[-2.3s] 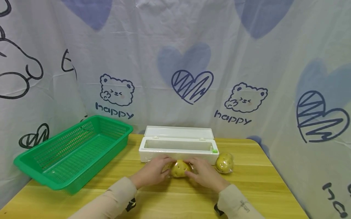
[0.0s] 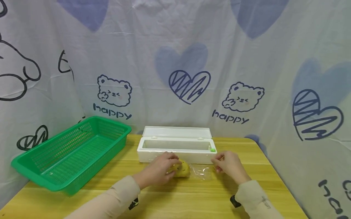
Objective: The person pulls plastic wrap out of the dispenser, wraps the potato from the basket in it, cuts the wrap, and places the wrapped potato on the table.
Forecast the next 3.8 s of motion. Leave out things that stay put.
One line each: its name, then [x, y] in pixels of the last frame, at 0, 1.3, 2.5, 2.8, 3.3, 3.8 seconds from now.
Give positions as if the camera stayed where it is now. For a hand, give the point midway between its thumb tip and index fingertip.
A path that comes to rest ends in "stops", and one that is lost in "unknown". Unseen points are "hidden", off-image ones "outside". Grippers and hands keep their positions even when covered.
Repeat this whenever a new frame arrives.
clear plastic wrap sheet: [188, 166] [196, 170] stops
green slide cutter: [213, 150] [213, 150] [213, 150] [212, 150] [206, 150] [199, 150]
left hand: [178, 165] [207, 146] [207, 149] [206, 148] [205, 148] [195, 148]

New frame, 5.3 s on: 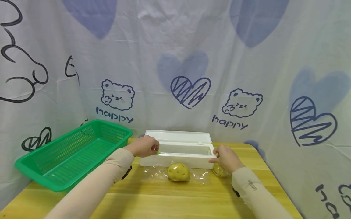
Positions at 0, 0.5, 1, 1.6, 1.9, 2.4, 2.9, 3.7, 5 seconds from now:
yellow potato: [179, 172] [179, 172] [179, 172] [179, 172] [179, 172] [178, 186] [178, 186] [181, 194] [180, 186]
clear plastic wrap sheet: [179, 170] [179, 170] [179, 170] [179, 170] [179, 170] [180, 185] [179, 185] [182, 193] [180, 186]
green slide cutter: [158, 153] [150, 152] [142, 152] stops
left hand: [156, 151] [150, 150] [142, 150] [146, 150] [162, 158] [172, 172] [172, 173] [175, 180] [174, 179]
right hand: [208, 158] [208, 158] [208, 158] [207, 157] [209, 154] [209, 153] [179, 182] [182, 181] [182, 180]

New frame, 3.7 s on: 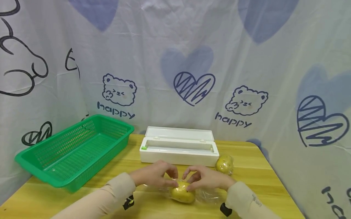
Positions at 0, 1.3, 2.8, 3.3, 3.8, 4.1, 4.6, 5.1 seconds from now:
yellow potato: [183, 192] [182, 184] [182, 187] [182, 181] [183, 180] [182, 182] [183, 184] [178, 185]
clear plastic wrap sheet: [184, 192] [182, 184] [180, 187] [178, 181] [180, 179] [182, 182] [183, 189] [177, 190]
left hand: [177, 178] [176, 178] [166, 179] [165, 172] [160, 166] [159, 159] [178, 180] [173, 180]
right hand: [184, 180] [184, 178] [184, 174] [182, 170] [183, 171] [184, 176] [187, 186] [182, 189]

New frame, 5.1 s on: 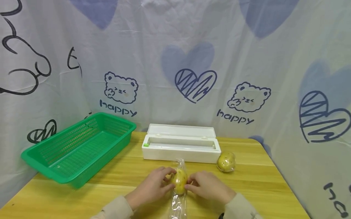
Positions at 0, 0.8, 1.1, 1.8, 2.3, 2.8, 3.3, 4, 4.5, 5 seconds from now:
left hand: [175, 176] [170, 213] [168, 213] [173, 189] [174, 177] [172, 174] [175, 179] stops
right hand: [184, 185] [177, 215] [179, 211] [180, 186] [181, 176] [181, 174] [179, 179] [180, 181] [183, 173] [181, 181]

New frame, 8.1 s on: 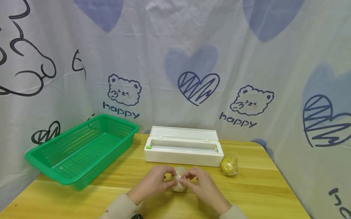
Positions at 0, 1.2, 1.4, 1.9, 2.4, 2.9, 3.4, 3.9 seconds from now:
yellow potato: [179, 180] [179, 180] [180, 180] [180, 180] [180, 180] [180, 179] [185, 180] [188, 183]
clear plastic wrap sheet: [179, 179] [179, 180] [180, 180] [180, 180] [180, 180] [180, 178] [185, 180] [188, 182]
left hand: [176, 178] [176, 179] [176, 181] [177, 179] [176, 178] [176, 178] [180, 166] [186, 173]
right hand: [179, 176] [179, 177] [179, 180] [181, 178] [180, 178] [180, 179] [188, 169] [189, 168]

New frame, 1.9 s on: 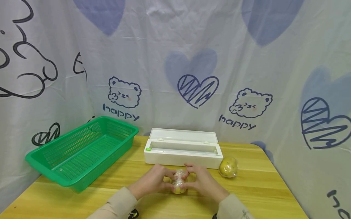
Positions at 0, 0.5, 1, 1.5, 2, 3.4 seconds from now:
yellow potato: [179, 182] [179, 182] [179, 181] [185, 182] [187, 185] [208, 180]
clear plastic wrap sheet: [179, 181] [179, 182] [179, 180] [185, 181] [187, 184] [208, 180]
left hand: [176, 181] [176, 180] [175, 179] [180, 168] [185, 175] [199, 176]
right hand: [180, 180] [179, 180] [180, 180] [188, 170] [188, 170] [204, 176]

